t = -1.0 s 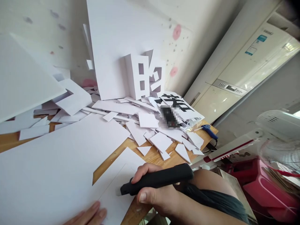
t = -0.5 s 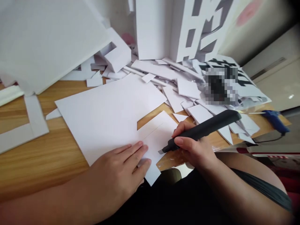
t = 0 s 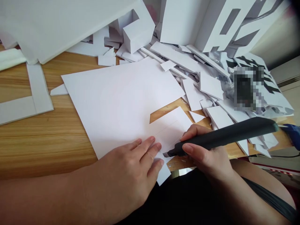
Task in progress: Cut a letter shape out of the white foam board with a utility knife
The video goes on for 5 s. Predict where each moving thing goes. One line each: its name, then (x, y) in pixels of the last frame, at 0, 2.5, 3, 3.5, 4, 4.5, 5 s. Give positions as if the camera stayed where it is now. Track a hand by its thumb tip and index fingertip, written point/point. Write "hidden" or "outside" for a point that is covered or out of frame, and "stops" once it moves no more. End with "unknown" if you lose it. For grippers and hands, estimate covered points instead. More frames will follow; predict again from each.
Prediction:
black utility knife: (218, 137) (226, 116) stops
right hand: (181, 146)/(185, 145) (186, 167)/(181, 119) (215, 97)/(212, 72) (185, 89)/(184, 84) (199, 84)/(195, 80) (226, 78)/(213, 76) (230, 84)/(208, 71)

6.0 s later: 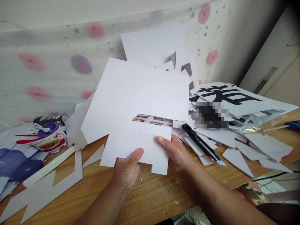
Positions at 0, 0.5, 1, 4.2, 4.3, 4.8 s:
large notched white foam board: (138, 105) (135, 103) (132, 103) (111, 95) (106, 94) (116, 99)
right hand: (158, 139)/(152, 136) (158, 137)/(153, 134) (157, 138)/(152, 133) (149, 146)/(156, 130) (149, 147)/(156, 128) (148, 145)/(162, 121)

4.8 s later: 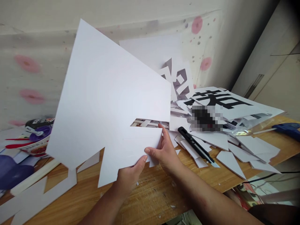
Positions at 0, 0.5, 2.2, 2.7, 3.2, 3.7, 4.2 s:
large notched white foam board: (113, 103) (116, 101) (109, 96) (108, 95) (106, 93) (103, 90) (105, 90)
right hand: (144, 149)/(158, 124) (146, 147)/(158, 126) (147, 146)/(154, 131) stops

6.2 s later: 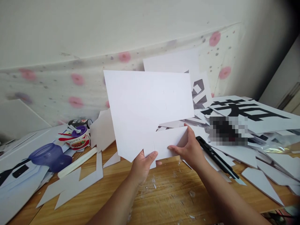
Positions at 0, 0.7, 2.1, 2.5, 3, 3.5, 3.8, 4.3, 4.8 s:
large notched white foam board: (148, 109) (148, 107) (137, 114) (137, 116) (130, 115) (134, 118) (136, 117) (135, 115) (133, 113)
black utility knife: (217, 158) (217, 158) (216, 156) (219, 149) (198, 155) (170, 173) (166, 171) (165, 173) (165, 176)
left hand: (158, 149)/(156, 140) (160, 150)/(157, 142) (150, 145)/(150, 142) (147, 145)/(149, 143) (140, 146)/(145, 141) (144, 147)/(150, 146) (144, 148)/(149, 146) (143, 147)/(149, 145) (142, 146)/(148, 147)
right hand: (169, 145)/(184, 123) (170, 144)/(183, 122) (202, 141)/(202, 137) (216, 152)/(210, 141) (186, 142)/(190, 135) (165, 165)/(169, 161) (163, 164)/(166, 163) (161, 166)/(161, 163) (162, 167)/(161, 167)

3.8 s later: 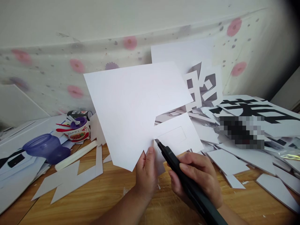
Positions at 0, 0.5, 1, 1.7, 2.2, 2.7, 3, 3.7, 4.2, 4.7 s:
large notched white foam board: (142, 111) (141, 109) (138, 106) (137, 105) (132, 99) (121, 104) (132, 104) (141, 101) (141, 96) (141, 91)
black utility knife: (187, 181) (185, 183) (185, 186) (187, 192) (192, 193) (207, 155) (209, 164) (210, 165) (215, 165) (221, 165)
left hand: (150, 146)/(155, 144) (149, 145)/(155, 143) (147, 144)/(154, 145) (145, 142)/(153, 143) (146, 143)/(153, 143) (139, 137)/(139, 129) (147, 139)/(144, 130) (151, 143)/(153, 136) (155, 147)/(155, 139) (155, 147)/(156, 139)
right hand: (175, 167)/(181, 168) (171, 170)/(174, 167) (172, 171)/(173, 171) (174, 177)/(172, 174) (180, 181)/(181, 181) (191, 155)/(193, 143) (185, 164)/(189, 157) (182, 162)/(187, 157) (185, 162)/(190, 158) (191, 162)/(196, 158)

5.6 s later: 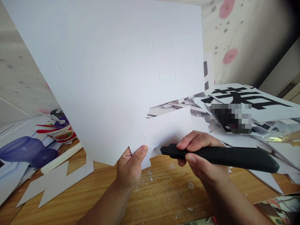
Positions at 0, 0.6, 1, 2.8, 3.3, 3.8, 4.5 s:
large notched white foam board: (120, 74) (117, 73) (116, 72) (125, 78) (111, 90) (96, 103) (102, 105)
black utility knife: (217, 156) (225, 154) (236, 150) (196, 134) (193, 131) (266, 148) (204, 180)
left hand: (142, 145)/(142, 133) (142, 145)/(140, 132) (142, 144)/(140, 131) (129, 154)/(150, 135) unknown
right hand: (186, 157)/(191, 151) (193, 153)/(199, 148) (201, 147)/(208, 144) (181, 130)/(181, 129) (178, 130)/(180, 129) outside/(247, 137) (179, 155)/(186, 154)

